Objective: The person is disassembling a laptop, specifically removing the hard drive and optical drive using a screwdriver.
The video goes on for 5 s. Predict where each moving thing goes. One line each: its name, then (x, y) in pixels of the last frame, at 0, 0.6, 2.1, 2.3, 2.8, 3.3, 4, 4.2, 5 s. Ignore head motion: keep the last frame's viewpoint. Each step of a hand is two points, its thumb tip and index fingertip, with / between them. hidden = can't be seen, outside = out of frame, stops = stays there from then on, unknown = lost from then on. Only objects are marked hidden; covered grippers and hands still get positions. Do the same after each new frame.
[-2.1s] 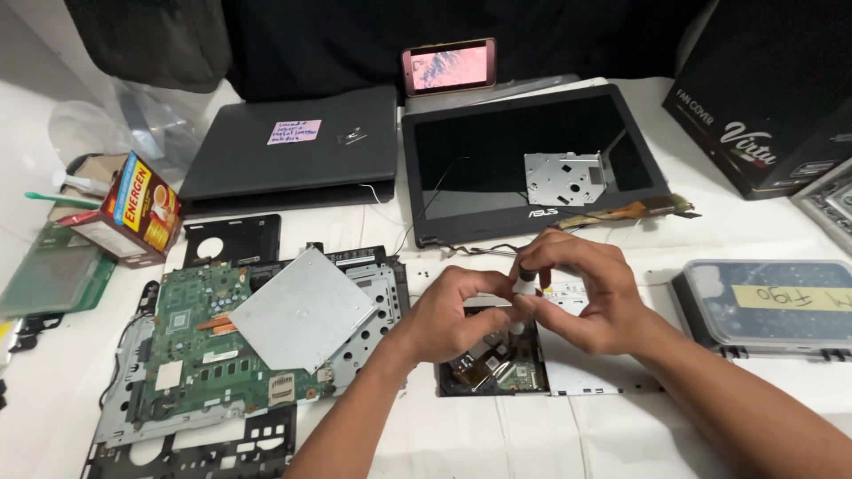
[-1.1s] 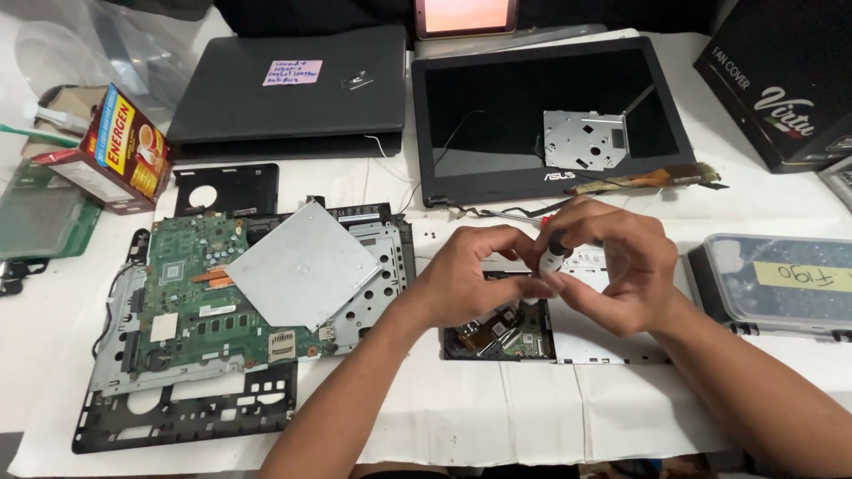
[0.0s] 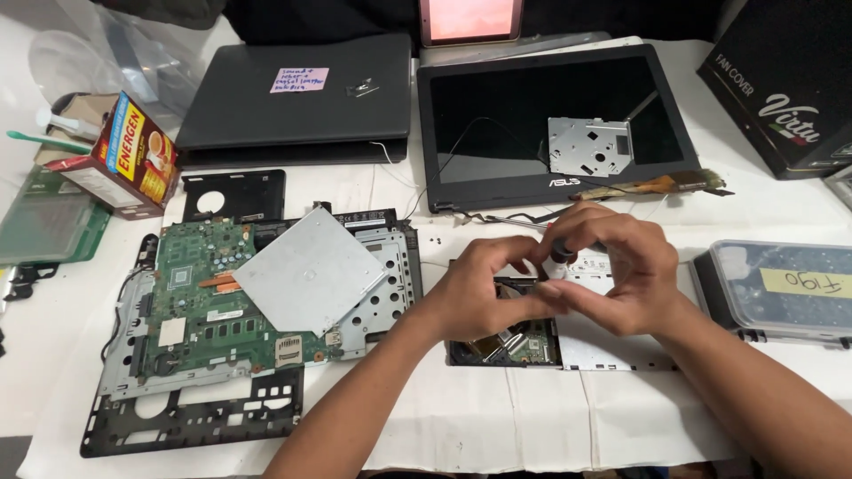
left hand: (566, 309)/(551, 283) (561, 299)/(554, 287) (562, 301)/(556, 289) (561, 308)/(566, 262) (554, 298)/(571, 246) (563, 310)/(560, 236) (569, 318)/(570, 240) (570, 313)/(563, 259) (574, 315)/(547, 280)
right hand: (540, 286)/(566, 253) (575, 261)/(585, 252) (571, 267)/(586, 263) stops

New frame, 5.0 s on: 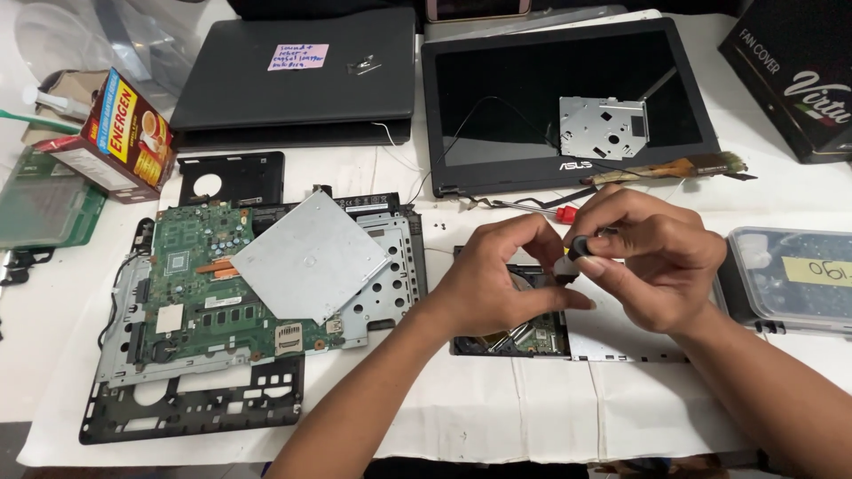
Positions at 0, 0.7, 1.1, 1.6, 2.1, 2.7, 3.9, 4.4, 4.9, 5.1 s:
left hand: (585, 306)/(557, 270) (579, 304)/(555, 284) (587, 310)/(542, 285) (571, 303)/(576, 284) (557, 303)/(575, 295) (573, 325)/(560, 305) (564, 283)/(574, 256) (569, 288)/(566, 280) (577, 302)/(542, 279) (565, 295)/(586, 281)

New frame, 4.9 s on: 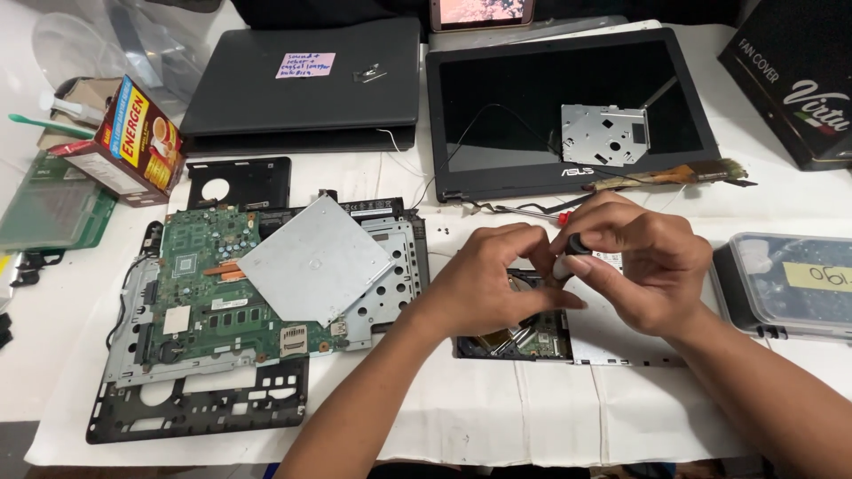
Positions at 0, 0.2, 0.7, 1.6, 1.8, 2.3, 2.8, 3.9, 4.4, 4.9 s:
left hand: (578, 304)/(543, 282) (566, 297)/(587, 285) (565, 310)/(559, 292) (562, 321)/(541, 316) (568, 324)/(542, 313) (554, 314)/(553, 302) (561, 306)/(558, 302) (561, 303)/(559, 301) (574, 317)/(555, 296) (571, 319)/(576, 261)
right hand: (572, 265)/(592, 250) (575, 257)/(597, 249) (572, 264)/(596, 254) (572, 258)/(597, 250) (573, 258)/(602, 248) (570, 259)/(598, 251) (569, 261)/(598, 249) (572, 259)/(602, 252) (571, 258)/(599, 247) (558, 265)/(587, 225)

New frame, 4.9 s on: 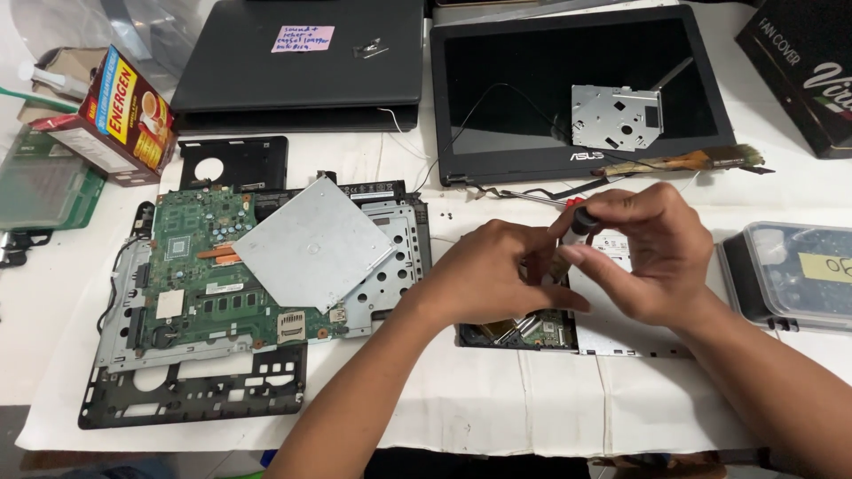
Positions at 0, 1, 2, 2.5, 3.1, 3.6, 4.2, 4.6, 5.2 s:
left hand: (583, 310)/(588, 250) (552, 280)/(556, 276) (555, 282)/(555, 278) (556, 282)/(554, 278) (558, 282)/(556, 281) (561, 296)/(556, 285) (518, 319)/(529, 311) (508, 304)/(526, 317) (522, 317)/(528, 317)
right hand: (570, 253)/(602, 212) (580, 226)/(612, 203) (580, 231)/(614, 209) (581, 232)/(616, 212) (582, 233)/(618, 217) (571, 262)/(615, 236) (572, 244)/(573, 207) (575, 240)/(575, 208) (580, 244)/(580, 217)

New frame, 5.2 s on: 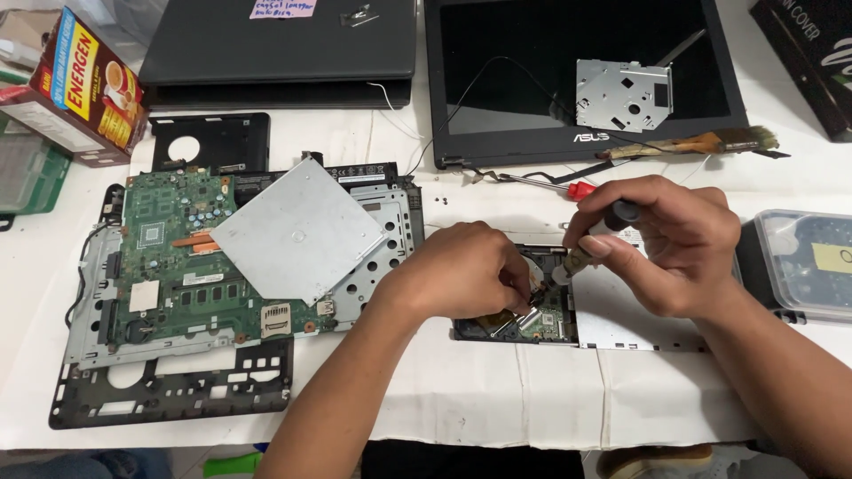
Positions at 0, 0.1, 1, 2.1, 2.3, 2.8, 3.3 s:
silver precision screwdriver with black cap: (586, 247) (584, 249) (586, 243) (522, 230) stops
red and black screwdriver: (580, 190) (580, 190) (580, 190) (580, 190) (580, 195) (626, 158) (571, 258)
left hand: (520, 309)/(526, 308) (520, 308)/(524, 307) (521, 311)/(525, 305) (491, 226)/(476, 235) (512, 226)/(475, 224) (508, 232)/(495, 219) (521, 288)/(532, 220)
right hand: (586, 235)/(587, 205) (585, 234)/(583, 208) (589, 227)/(588, 209) (615, 215)/(627, 170) (617, 207)/(604, 184) (694, 164)/(735, 118) (640, 200)/(670, 184)

